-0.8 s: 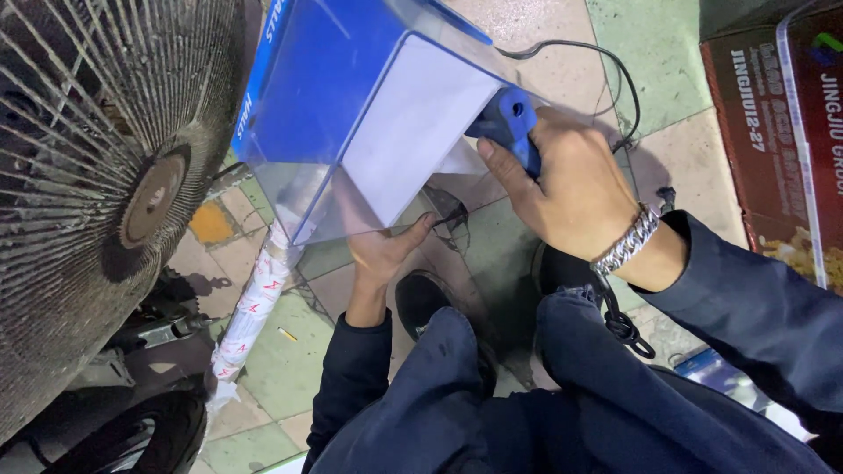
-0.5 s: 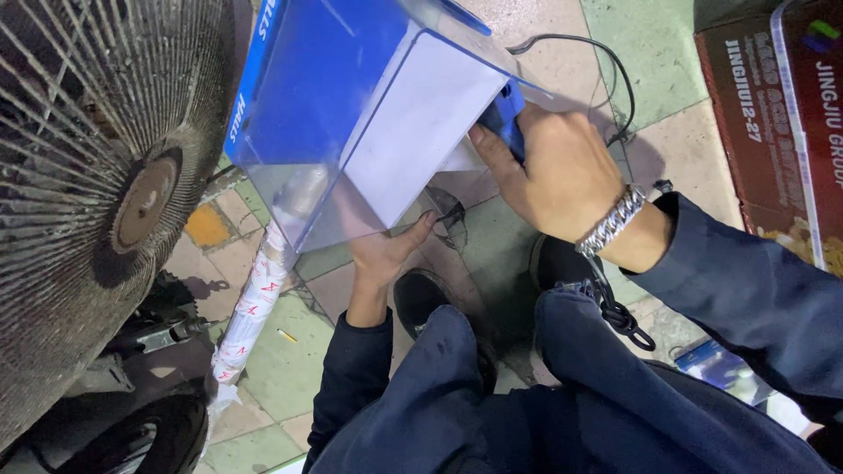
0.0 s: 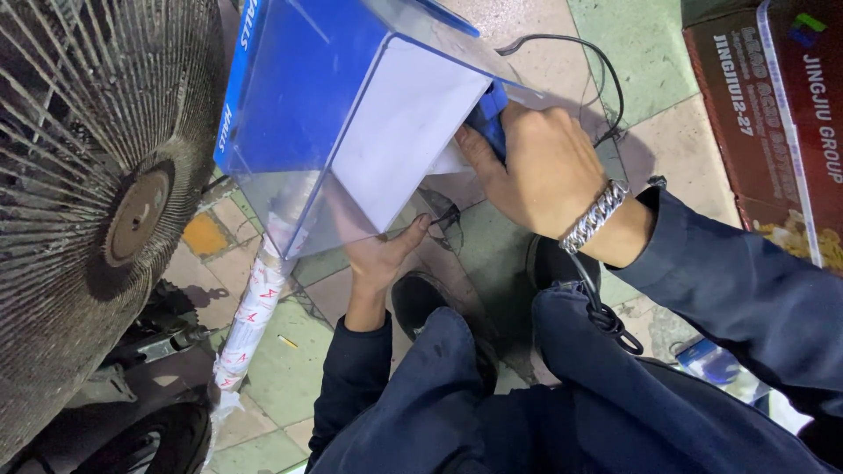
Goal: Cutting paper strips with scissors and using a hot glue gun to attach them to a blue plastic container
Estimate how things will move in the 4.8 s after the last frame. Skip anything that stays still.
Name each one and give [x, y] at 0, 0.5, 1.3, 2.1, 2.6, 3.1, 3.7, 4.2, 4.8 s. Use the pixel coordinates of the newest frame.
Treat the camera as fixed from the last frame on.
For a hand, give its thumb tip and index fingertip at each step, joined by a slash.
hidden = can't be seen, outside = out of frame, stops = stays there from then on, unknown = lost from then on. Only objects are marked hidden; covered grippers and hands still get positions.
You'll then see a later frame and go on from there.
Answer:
blue and clear plastic container with white dividers: [345, 112] [344, 111] [338, 112] [328, 108] [324, 104] [320, 100] [322, 91] [405, 128] [401, 116]
blue hot glue gun: [489, 115] [487, 114] [490, 117] [504, 128] [515, 135] [526, 139] [606, 84] [535, 125] [538, 135]
left hand: [425, 220]/[341, 164] [428, 221]/[339, 162] [426, 220]/[328, 164] [419, 217]/[322, 161] [415, 214]/[324, 154] [415, 209]/[319, 154] [382, 217]/[317, 151] [396, 234]/[368, 175] [443, 205]/[413, 214]
right hand: [469, 133]/[509, 152] [469, 133]/[508, 144] [478, 145]/[527, 162] [498, 160]/[547, 180] [512, 167]/[541, 166] [520, 171]/[562, 184] [571, 148]/[574, 118] [499, 178]/[501, 121] [493, 188]/[510, 140]

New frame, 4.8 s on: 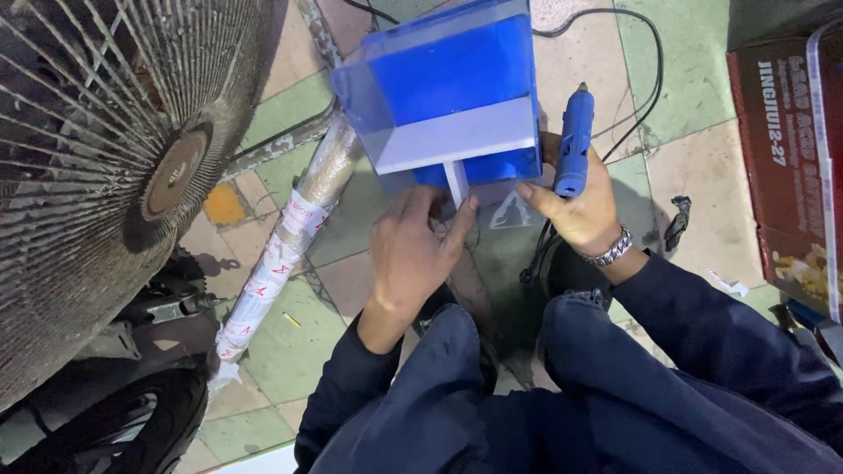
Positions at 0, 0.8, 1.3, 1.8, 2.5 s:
left hand: [474, 200]/[442, 206] [461, 195]/[446, 219] stops
right hand: [522, 190]/[545, 144] [522, 190]/[541, 148] [522, 187]/[538, 161] [520, 182]/[537, 169] [519, 185]/[536, 182]

